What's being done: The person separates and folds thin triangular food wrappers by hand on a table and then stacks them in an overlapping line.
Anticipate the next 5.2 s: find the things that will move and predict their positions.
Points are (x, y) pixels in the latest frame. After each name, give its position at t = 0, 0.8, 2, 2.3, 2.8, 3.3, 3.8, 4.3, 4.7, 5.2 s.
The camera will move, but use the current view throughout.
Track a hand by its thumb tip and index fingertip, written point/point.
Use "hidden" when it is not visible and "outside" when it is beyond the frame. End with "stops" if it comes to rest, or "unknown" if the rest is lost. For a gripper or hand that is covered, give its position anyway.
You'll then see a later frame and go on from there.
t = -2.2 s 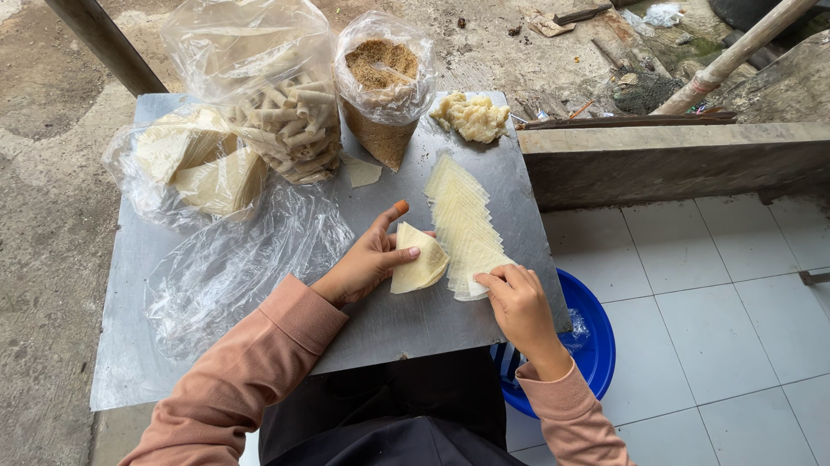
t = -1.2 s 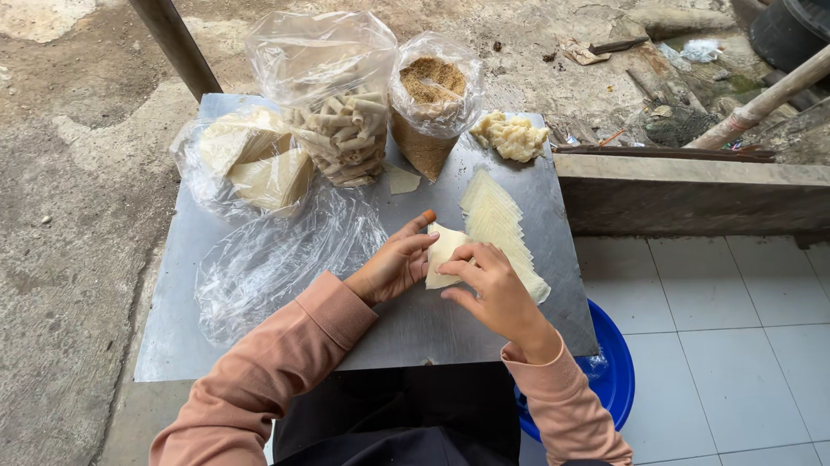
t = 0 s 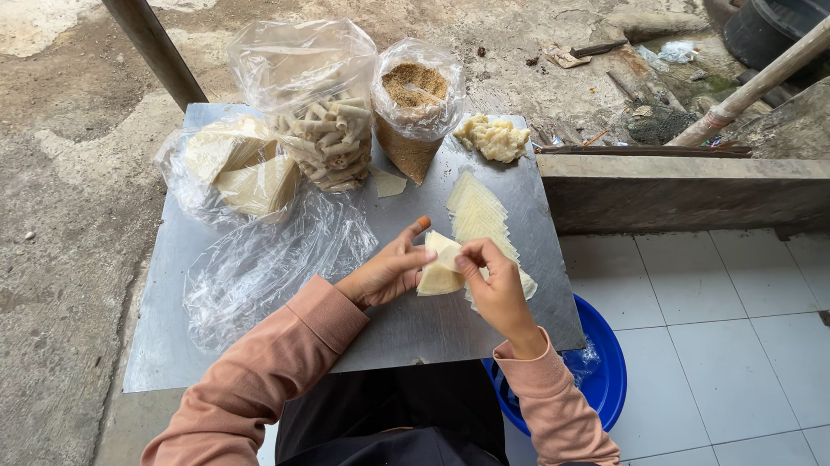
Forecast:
thin triangular wrapper: (446, 252) (516, 271) (506, 278) (506, 279) (505, 281) (513, 279) (513, 279) (513, 279) (513, 279) hidden
thin triangular wrapper: hidden hidden hidden hidden hidden hidden hidden hidden (450, 247) (486, 257)
left hand: (432, 252)/(426, 223) (433, 252)/(418, 214) (432, 250)/(417, 213) (433, 250)/(417, 213) (433, 251)/(418, 213) (428, 254)/(421, 216) (416, 272)/(426, 222) (420, 269)/(423, 222) (424, 266)/(425, 222) (442, 266)/(428, 220)
right hand: (456, 259)/(457, 257) (525, 271)/(520, 260) (505, 294)/(499, 287) (504, 298)/(497, 290) (506, 300)/(497, 294) (493, 309)/(498, 284) (434, 297)/(437, 283) (435, 293)/(438, 281) (446, 278)/(449, 275) (485, 256)/(482, 253)

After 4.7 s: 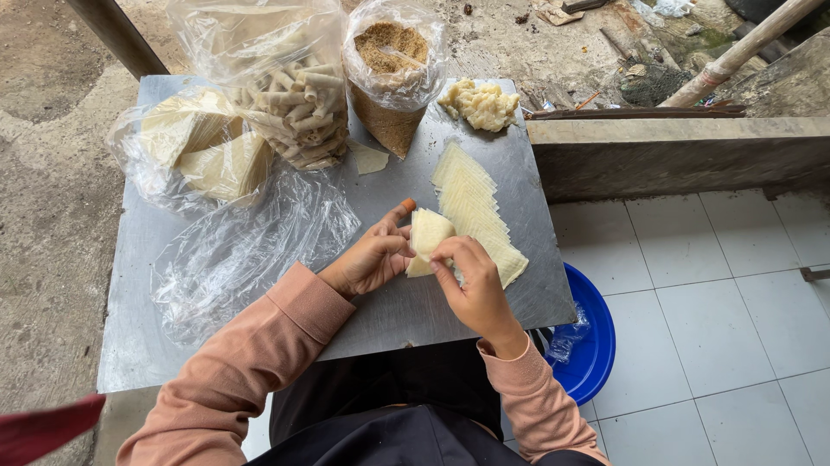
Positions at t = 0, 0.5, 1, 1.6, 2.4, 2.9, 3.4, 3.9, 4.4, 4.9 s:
stack of triangular wrappers: (427, 243) (428, 251) (428, 245) (428, 245) (431, 246) (435, 247) (435, 248) (433, 276) (435, 257) (434, 255)
thin triangular wrapper: (434, 233) (474, 241) (504, 263) (504, 270) (508, 269) (508, 269) (508, 269) (508, 269) (508, 269) hidden
thin triangular wrapper: hidden hidden hidden hidden hidden hidden hidden (445, 256) (529, 227) (510, 268)
left hand: (411, 250)/(411, 203) (429, 249)/(414, 200) (424, 242)/(407, 199) (424, 242)/(408, 199) (413, 226)/(410, 205) (413, 228)/(425, 211) (413, 228)/(426, 213) (441, 273)/(424, 211) (435, 257)/(416, 206) (433, 256)/(413, 205)
right hand: (433, 262)/(436, 259) (473, 238)/(470, 235) (512, 273)/(503, 264) (503, 286)/(496, 276) (446, 288)/(454, 266) (433, 284)/(437, 271) (437, 282)/(439, 270) (455, 264)/(458, 255) (540, 233)/(536, 230) (519, 285)/(509, 276)

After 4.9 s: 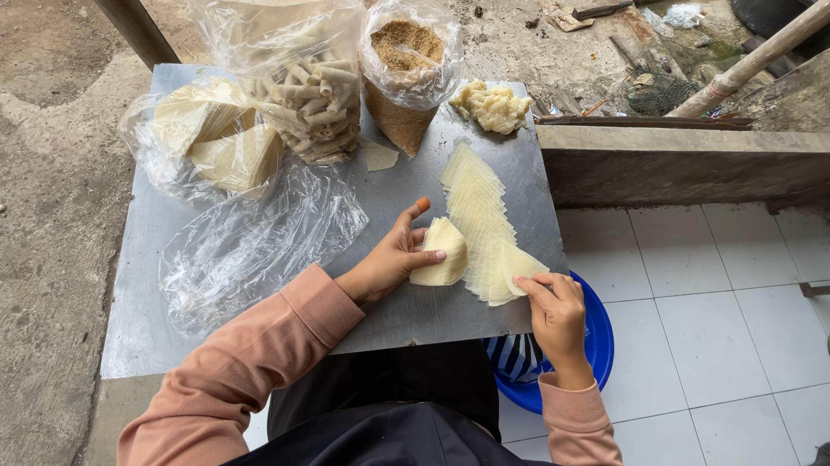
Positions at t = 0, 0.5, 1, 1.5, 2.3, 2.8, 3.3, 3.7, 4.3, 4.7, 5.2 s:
stack of triangular wrappers: (442, 254) (443, 255) (444, 254) (453, 252) (449, 262) (444, 242) (444, 242) (444, 244) (361, 213) (277, 230) (264, 242)
thin triangular wrapper: hidden hidden hidden hidden (461, 251) (521, 262) (523, 283) (520, 285) (518, 292) stops
left hand: (442, 255)/(423, 203) (443, 256)/(424, 204) (434, 238)/(426, 209) (430, 267)/(433, 213) (448, 268)/(443, 208) (436, 253)/(425, 198) (435, 253)/(423, 198) (436, 255)/(424, 200) (349, 217)/(340, 150) (262, 237)/(237, 177) (361, 270)/(333, 221)
right hand: (526, 287)/(517, 278) (521, 296)/(508, 287) (476, 299)/(491, 278) (451, 285)/(457, 275) (467, 270)/(468, 268) (536, 267)/(527, 263) (527, 301)/(516, 294) (521, 306)/(510, 299) (546, 253)/(543, 241) (525, 148)/(507, 130) (486, 121)/(458, 104)

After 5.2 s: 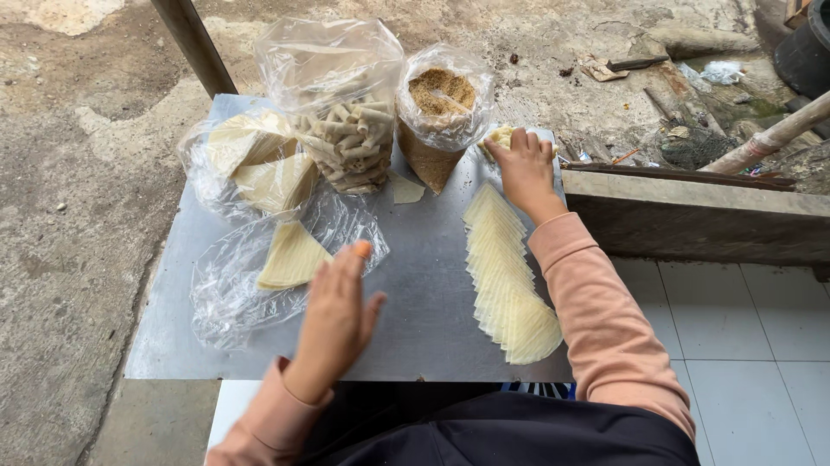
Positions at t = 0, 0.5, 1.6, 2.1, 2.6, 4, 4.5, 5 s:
left hand: (381, 295)/(359, 246) (481, 347)/(459, 289) (539, 321)/(485, 258) (536, 317)/(482, 256) (536, 319)/(481, 257) (533, 322)/(477, 249) (514, 296)/(474, 228) (514, 290)/(473, 225)
right hand: (512, 160)/(486, 143) (500, 163)/(489, 158) (561, 298)/(528, 294) (566, 286)/(529, 280) (555, 286)/(518, 296) (524, 156)/(501, 139) (517, 163)/(500, 154) (536, 238)/(496, 225)

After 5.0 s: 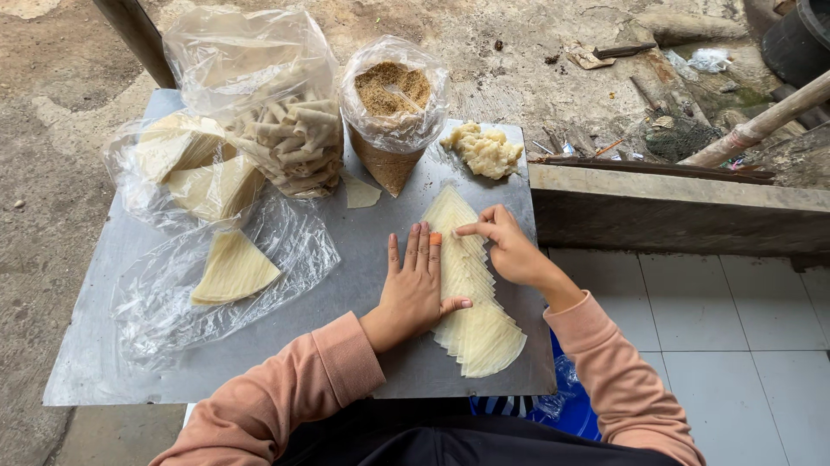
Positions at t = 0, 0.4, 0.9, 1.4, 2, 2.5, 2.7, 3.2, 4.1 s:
left hand: (472, 303)/(431, 233) (472, 303)/(431, 235) (469, 304)/(426, 236) (470, 299)/(426, 230) (467, 290)/(425, 227) stops
right hand: (499, 247)/(456, 234) (492, 232)/(457, 219) (485, 221)/(444, 212) (470, 156)/(446, 141) (491, 220)/(452, 210) (486, 211)/(446, 207) (483, 198)/(442, 194) (485, 219)/(442, 211) (481, 221)/(467, 201)

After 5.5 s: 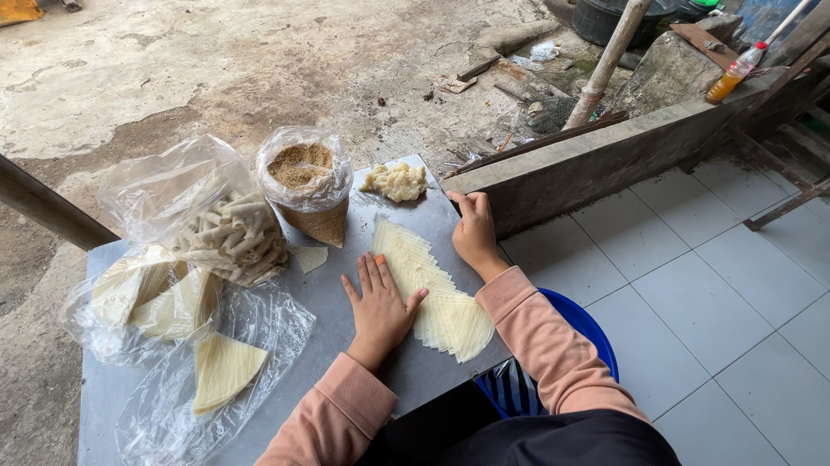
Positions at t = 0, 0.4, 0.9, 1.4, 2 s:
right hand: (467, 219)/(452, 193) (467, 220)/(449, 197) (453, 191)/(432, 174) (462, 188)/(439, 177) (486, 224)/(469, 195)

